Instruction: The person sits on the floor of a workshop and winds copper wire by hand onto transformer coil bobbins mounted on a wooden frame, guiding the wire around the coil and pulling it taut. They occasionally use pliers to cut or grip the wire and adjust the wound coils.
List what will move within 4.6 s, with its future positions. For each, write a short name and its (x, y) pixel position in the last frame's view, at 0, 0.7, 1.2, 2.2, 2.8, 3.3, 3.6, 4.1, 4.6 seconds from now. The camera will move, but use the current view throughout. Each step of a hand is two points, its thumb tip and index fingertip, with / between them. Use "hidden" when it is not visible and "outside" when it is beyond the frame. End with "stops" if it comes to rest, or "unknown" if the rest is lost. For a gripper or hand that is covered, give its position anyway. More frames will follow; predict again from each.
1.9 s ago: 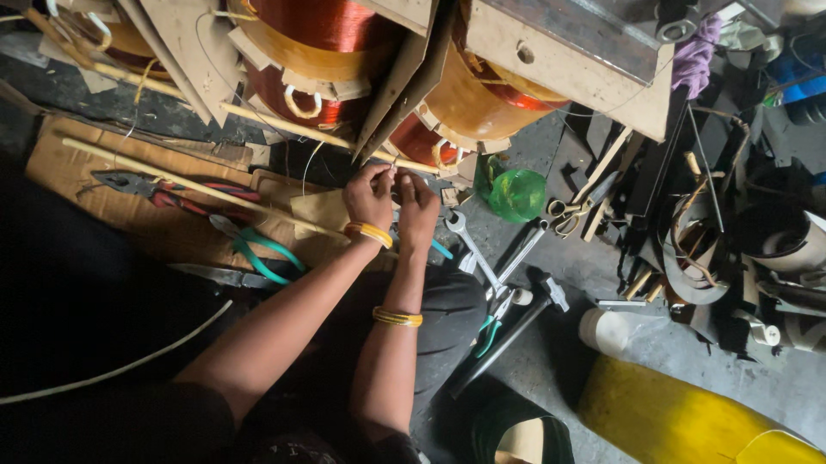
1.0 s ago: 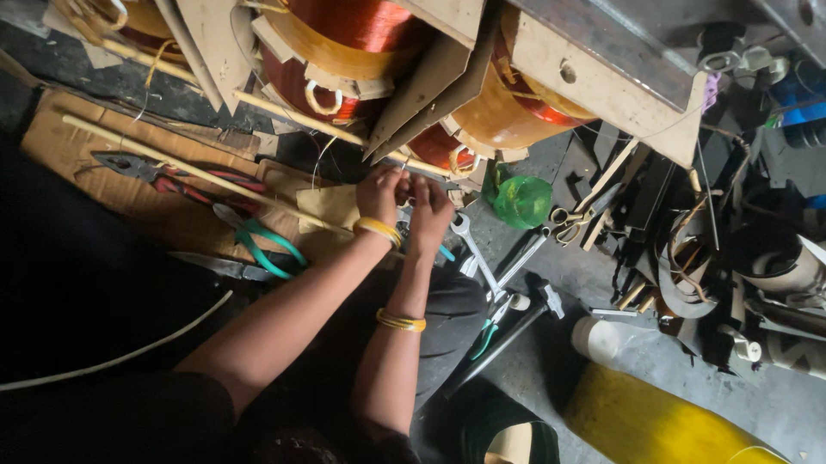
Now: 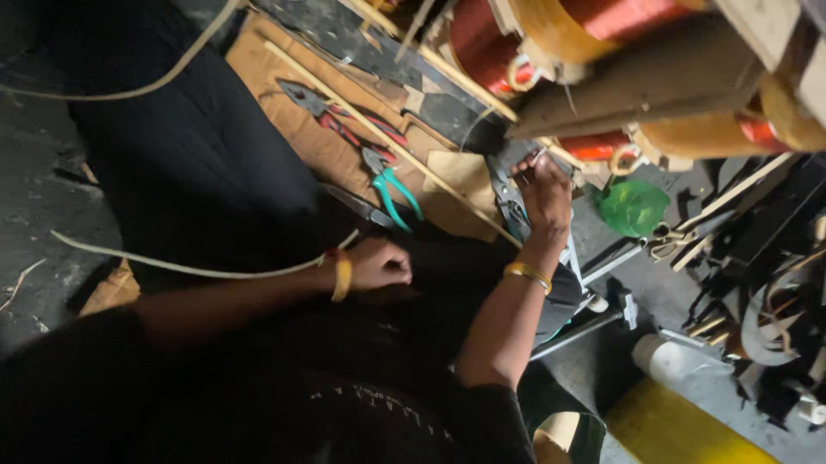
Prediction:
teal-handled wire cutters: (385, 179) (385, 179) (424, 215) (541, 200) (556, 184) (547, 174) (545, 179) (609, 189) (609, 189)
green-handled pliers: (581, 307) (581, 307) (581, 307) (581, 307) (581, 307) (581, 307) (581, 307) (581, 307) (563, 320)
short sleeved coil lead: (539, 155) hidden hidden (532, 158) (533, 162) (524, 157) (519, 155) (511, 151) (535, 156)
left hand: (413, 275)/(409, 278) (397, 231)/(403, 235) (400, 127)/(407, 131) (530, 163)/(536, 153) (526, 161)/(539, 151) (532, 162)/(542, 154) (531, 161)/(538, 159) (521, 146)/(522, 141) (542, 156)/(548, 150)
right hand: (540, 155)/(533, 155) (495, 200)/(518, 195) (413, 214)/(431, 209) (499, 191)/(507, 191) (506, 181)/(518, 183) (510, 175)/(510, 176) (504, 187)/(505, 183) (507, 251)/(540, 245) (555, 303)/(555, 318)

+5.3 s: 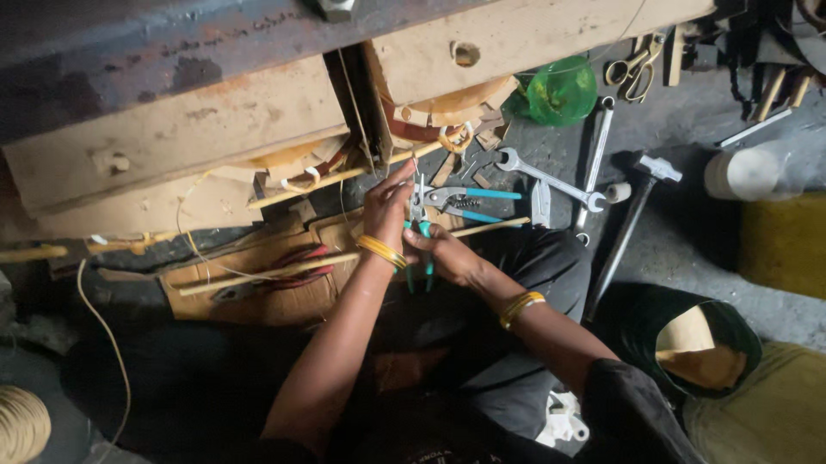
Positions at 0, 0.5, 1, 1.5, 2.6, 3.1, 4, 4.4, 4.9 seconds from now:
green-handled pliers: (418, 226) (407, 208) (397, 194) (399, 193) (439, 176) (439, 177) (452, 202) (474, 180) (473, 168)
left hand: (410, 183)/(412, 157) (417, 174)/(409, 156) (410, 175)/(405, 157) (410, 176)/(403, 159) (412, 179)/(421, 154) (412, 188)/(423, 161) (411, 176)/(420, 158) (417, 154)/(415, 149) (420, 162)/(414, 163)
right hand: (405, 230)/(395, 234) (378, 215)/(367, 203) (372, 219)/(366, 191) (378, 199)/(364, 188) (426, 193)/(433, 181) (429, 194)/(428, 177) (447, 218)/(451, 200) (471, 195)/(474, 180) (466, 181)/(457, 155)

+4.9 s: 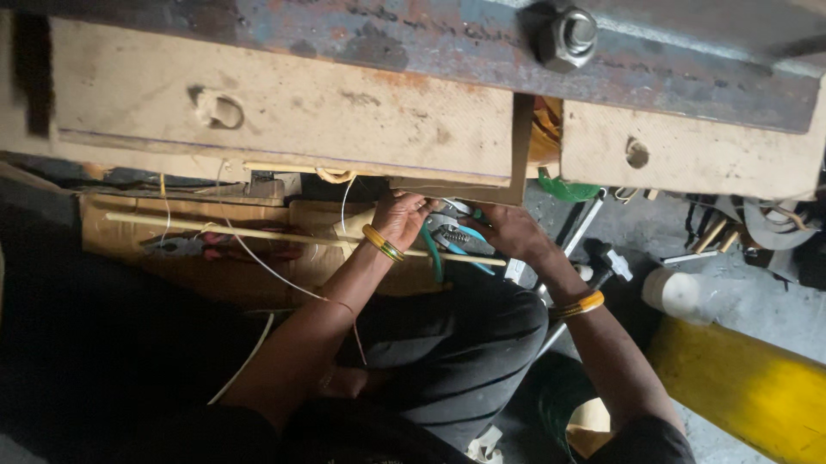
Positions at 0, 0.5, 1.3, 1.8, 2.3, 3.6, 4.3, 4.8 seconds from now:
green-handled pliers: (471, 213) (455, 218) (465, 201) (465, 203) (474, 207) (465, 192) (451, 191) (485, 215)
left hand: (426, 187)/(420, 186) (424, 184)/(422, 169) (429, 182)/(430, 177) (432, 186)/(429, 177) (433, 190)/(426, 168) (407, 257)/(420, 257) (405, 207)/(417, 175) (452, 158)/(448, 159)
right hand: (462, 223)/(461, 195) (460, 224)/(460, 216) (488, 211)/(490, 177) (474, 199)/(475, 172) (462, 214)/(472, 170) (450, 211)/(456, 215) (444, 215)/(453, 206) (450, 173)/(452, 170)

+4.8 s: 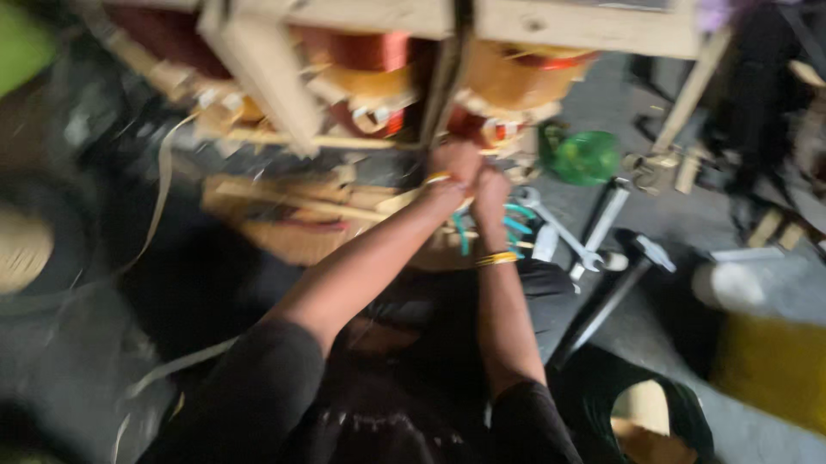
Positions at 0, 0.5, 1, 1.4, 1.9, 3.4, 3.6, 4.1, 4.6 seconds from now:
teal-handled wire cutters: (461, 226) (461, 226) (461, 226) (461, 226) (461, 226) (358, 252) (357, 251) (361, 253) (364, 256)
long white insulating sleeve: (302, 280) (302, 280) (302, 280) (302, 280) (302, 280) (239, 270) (231, 268) (222, 283) (195, 302)
left hand: (474, 147)/(471, 150) (479, 151)/(477, 150) (481, 153)/(475, 154) (462, 199)/(453, 200) (170, 155)/(184, 147) (315, 234)/(333, 220) (310, 235)/(327, 218) (315, 241)/(330, 221) (305, 240)/(317, 213)
right hand: (472, 159)/(474, 157) (454, 151)/(466, 154) (467, 150)/(468, 147) (459, 177)/(464, 153) (425, 241)/(422, 233) (340, 265)/(340, 248) (341, 263)/(341, 240) (345, 267)/(348, 246) (357, 266)/(363, 247)

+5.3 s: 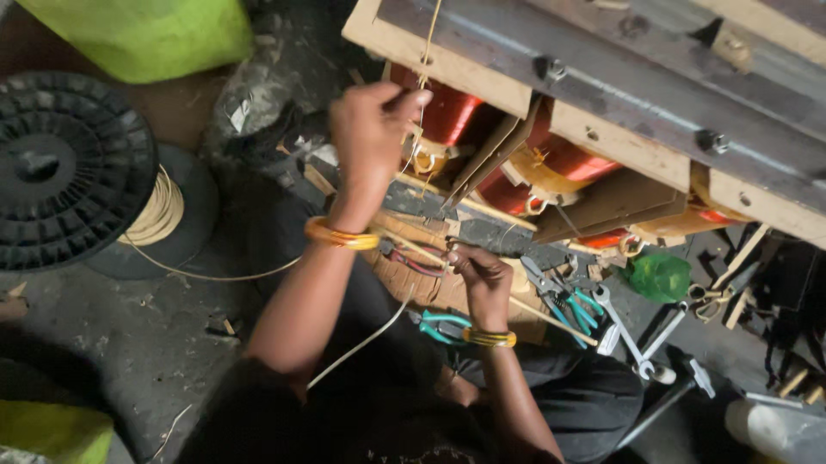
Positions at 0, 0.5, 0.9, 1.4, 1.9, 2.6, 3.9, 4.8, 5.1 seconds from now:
short white sleeve piece: (450, 258) (434, 223) (407, 218) (411, 223) (422, 129) (431, 129) (426, 86) (439, 83) (442, 89)
thin coil lead wire: (417, 139) (436, 159) (425, 169) (424, 177) (424, 113) (427, 95) (401, 131) (381, 79) (382, 73)
left hand: (417, 93)/(410, 103) (424, 101)/(432, 112) (420, 101)/(431, 114) (420, 103)/(430, 115) (428, 99)/(424, 106) (440, 90)/(422, 99) (406, 162)/(412, 156) (378, 79)/(381, 72) (382, 68)/(371, 50)
right hand: (453, 259)/(453, 248) (434, 230)/(436, 221) (407, 215)/(407, 204) (415, 216)/(416, 204) (429, 138)/(431, 131) (429, 148)/(435, 141) (432, 155)/(411, 125) (441, 121)/(425, 91) (438, 113)/(432, 90)

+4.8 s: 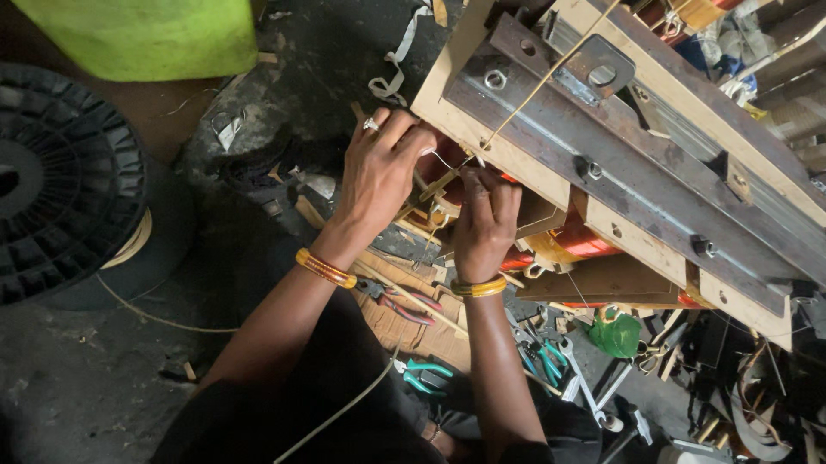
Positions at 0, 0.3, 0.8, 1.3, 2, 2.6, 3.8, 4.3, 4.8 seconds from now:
thin coil lead wire: (441, 160) (441, 156) (458, 166) (457, 171) (456, 174) (458, 172) (455, 174) (462, 170) (449, 182)
left hand: (423, 149)/(428, 144) (427, 138)/(423, 121) (449, 161)/(440, 160) (447, 181)/(443, 162) (451, 182)/(456, 165) (450, 181)/(455, 167) (448, 168)/(444, 157) (453, 181)/(458, 165) (453, 186)/(449, 171)
right hand: (472, 194)/(467, 168) (470, 186)/(472, 167) (461, 187)/(467, 173) (464, 186)/(469, 174) (469, 190)/(467, 171) (471, 178)/(466, 169) (463, 183)/(466, 171) (469, 178)/(464, 172) (448, 201)/(446, 199)

